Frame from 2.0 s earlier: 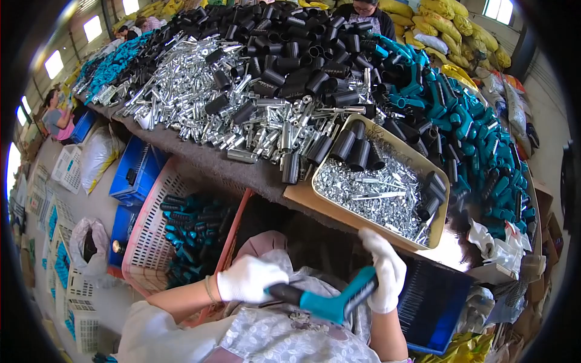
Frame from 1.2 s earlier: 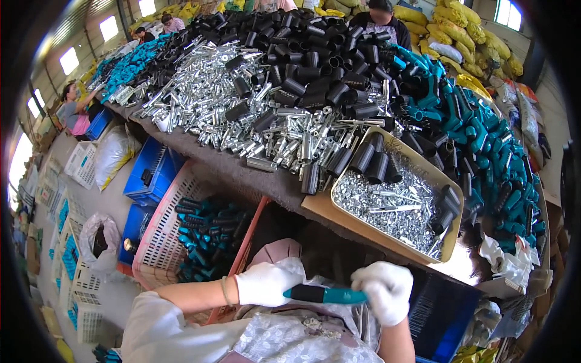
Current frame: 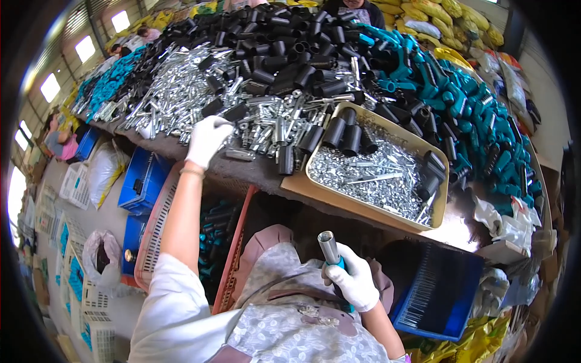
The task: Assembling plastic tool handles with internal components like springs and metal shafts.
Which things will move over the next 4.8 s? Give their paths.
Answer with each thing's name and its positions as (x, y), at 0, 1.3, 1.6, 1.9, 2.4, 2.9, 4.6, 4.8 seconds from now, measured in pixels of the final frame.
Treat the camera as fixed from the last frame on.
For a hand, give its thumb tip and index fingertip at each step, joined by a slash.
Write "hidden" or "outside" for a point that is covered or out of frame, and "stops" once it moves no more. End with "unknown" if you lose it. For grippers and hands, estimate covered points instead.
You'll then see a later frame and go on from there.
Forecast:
teal pistol-shaped handle with black grips: (340, 274) (361, 274) (363, 277) (363, 277) (352, 264) (313, 259) (323, 258) (326, 261)
small silver metal bit: (227, 128) (302, 244) (302, 244) (308, 252) hidden hidden hidden hidden
left hand: (230, 127)/(227, 126) (301, 257)/(314, 254) (304, 256)/(314, 248) (301, 256)/(309, 248) (325, 283)/(330, 212) (316, 267)/(324, 232) (328, 263)/(323, 249) (326, 265)/(322, 255)
right hand: (325, 268)/(325, 249) (326, 272)/(330, 256) (325, 272)/(329, 256) (324, 273)/(329, 255) (353, 262)/(347, 251) (335, 232)/(333, 229) (321, 228)/(322, 220) (323, 233)/(325, 225)

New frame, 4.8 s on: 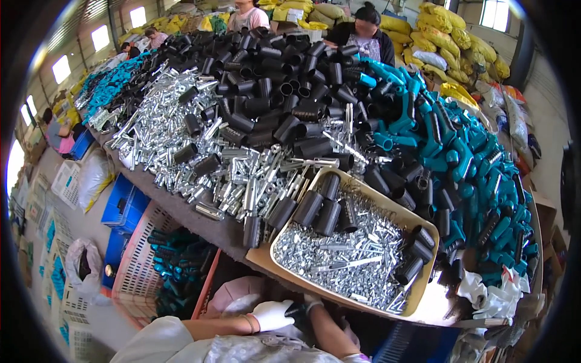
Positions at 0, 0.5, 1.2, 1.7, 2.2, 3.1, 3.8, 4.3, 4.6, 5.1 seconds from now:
teal pistol-shaped handle with black grips: (296, 311) (291, 323) (218, 292) (159, 304) hidden hidden hidden hidden hidden hidden
silver metal barrel: hidden hidden hidden hidden hidden (230, 183) (254, 275) (265, 325) (255, 317) (250, 315)
short silver metal insert: hidden hidden hidden hidden hidden (257, 165) (283, 273) hidden hidden hidden
coil spring: hidden hidden hidden hidden hidden hidden hidden hidden (355, 190) (368, 252)
left hand: (294, 319)/(292, 307) (295, 317)/(290, 317) (206, 313)/(211, 289) (154, 301)/(148, 295) (181, 288)/(180, 281) (230, 192)/(235, 181) (254, 289)/(252, 268) (276, 341)/(277, 320) (272, 337)/(270, 313) (240, 314)/(243, 288)
right hand: (296, 282)/(300, 273) (286, 296)/(291, 290) (300, 290)/(291, 291) (310, 307)/(304, 307) (296, 318)/(290, 312) (270, 180)/(271, 180) (290, 270)/(283, 269) (356, 190)/(372, 194) (358, 177)/(371, 181) (369, 252)/(373, 243)

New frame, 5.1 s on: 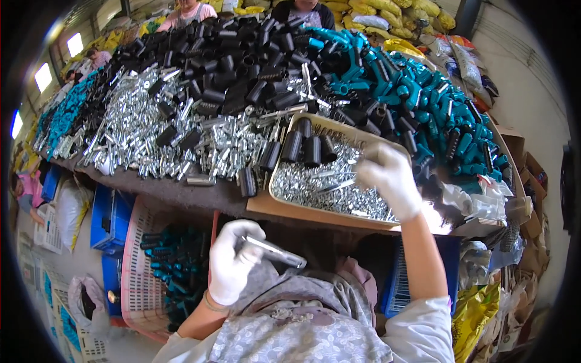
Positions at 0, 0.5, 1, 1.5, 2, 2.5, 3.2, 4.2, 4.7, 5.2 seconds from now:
silver metal barrel: (272, 251) (294, 256) (304, 276) (302, 278) (296, 265) (290, 258) (286, 263) (296, 281) stops
coil spring: (358, 170) (326, 270) (329, 274) (329, 272) (318, 251) (311, 238) (313, 246) (327, 274) stops
thin metal pin with thick head: hidden (331, 172) (331, 172) (324, 172) (343, 247) (321, 274) (325, 264) (346, 269) stops
left hand: (265, 248)/(257, 229) (288, 255)/(283, 233) (305, 288)/(308, 271) (305, 287)/(304, 270) (295, 279)/(296, 259) (292, 272)/(289, 250) (291, 277)/(287, 254) (298, 291)/(300, 272) stops
right hand: (359, 167)/(359, 163) (332, 275)/(331, 266) (343, 250)/(345, 241) (331, 171)/(331, 168) (369, 227)/(369, 222) (320, 280)/(313, 269) (338, 268)/(336, 264) (344, 278)/(343, 268) stops

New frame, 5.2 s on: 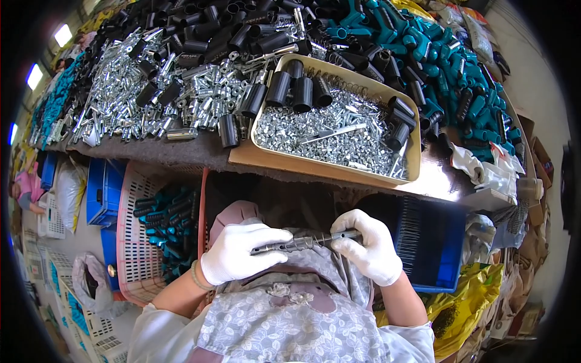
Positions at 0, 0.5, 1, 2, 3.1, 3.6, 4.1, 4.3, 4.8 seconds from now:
silver metal barrel: (281, 245) (284, 242) (289, 246) (294, 237) (295, 225) (296, 225) (294, 227) (291, 245) (283, 257)
coil spring: (321, 239) (325, 236) (326, 243) (326, 227) (318, 216) (324, 215) (329, 218) (317, 242) hidden
thin metal pin with thick head: (338, 236) (341, 233) (335, 242) (328, 228) hidden hidden hidden hidden hidden
teal plastic handle shell: hidden hidden hidden hidden hidden (443, 101) (364, 229) (353, 237) (321, 253)
left hand: (283, 257)/(286, 235) (287, 254)/(290, 233) (292, 257)/(295, 237) (296, 248)/(295, 228) (291, 239)/(289, 219) (295, 238)/(294, 217) (295, 238)/(295, 215) (293, 257)/(296, 234) (305, 275)/(312, 238)
right hand: (335, 246)/(336, 233) (338, 243)/(340, 228) (320, 252)/(329, 233) (335, 234)/(329, 222) (432, 117)/(433, 117) (438, 104)/(445, 104) (368, 240)/(364, 214) (355, 246)/(349, 220) (326, 253)/(315, 231)

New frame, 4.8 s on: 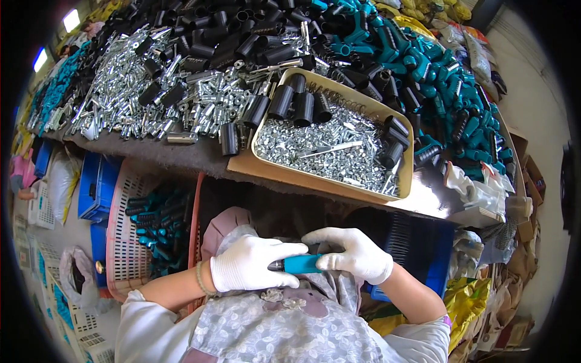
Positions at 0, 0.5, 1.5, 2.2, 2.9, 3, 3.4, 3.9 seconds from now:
teal plastic handle shell: (313, 263) (307, 260) (296, 241) (290, 243) (296, 257) (295, 251) (298, 245) (294, 245)
left hand: (296, 283)/(305, 248) (313, 276)/(319, 245) (290, 256)/(294, 231) (288, 255)/(290, 234) (292, 270)/(299, 248) (290, 263)/(299, 240) (290, 261)/(292, 230) (282, 259)/(289, 218)
right hand: (317, 262)/(308, 241) (312, 258)/(305, 239) (321, 226)/(316, 221) (306, 245)/(302, 241) (305, 266)/(308, 254) (297, 261)/(305, 248) (342, 160)/(346, 159) (307, 227)/(310, 221)

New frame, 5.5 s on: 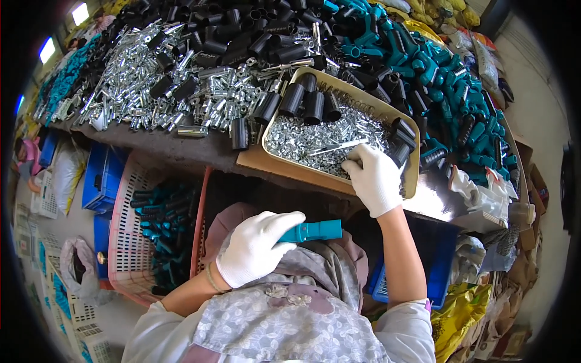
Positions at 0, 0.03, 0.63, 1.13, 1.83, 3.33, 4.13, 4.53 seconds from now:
teal plastic handle shell: (307, 231) (308, 231) (296, 206) (291, 208) (298, 218) (301, 250) (296, 241) (306, 236)
black plastic grip sleeve: (399, 155) (399, 155) (399, 155) (399, 155) (400, 154) (333, 246) (313, 238) (325, 232)
thin coil spring: hidden hidden hidden hidden hidden hidden (422, 172) (359, 229)
left hand: (292, 246)/(298, 219) (292, 246)/(299, 221) (286, 223)/(291, 205) (281, 232)/(283, 205) (284, 229)/(302, 214) (316, 262)/(312, 230) (308, 261)/(307, 226) (318, 256)/(318, 221)
right hand: (347, 163)/(354, 158) (347, 163)/(353, 159) (304, 220)/(308, 216) (292, 226)/(298, 219) (390, 163)/(397, 152) (331, 254)/(325, 232) (428, 178)/(431, 174) (387, 224)/(383, 218)

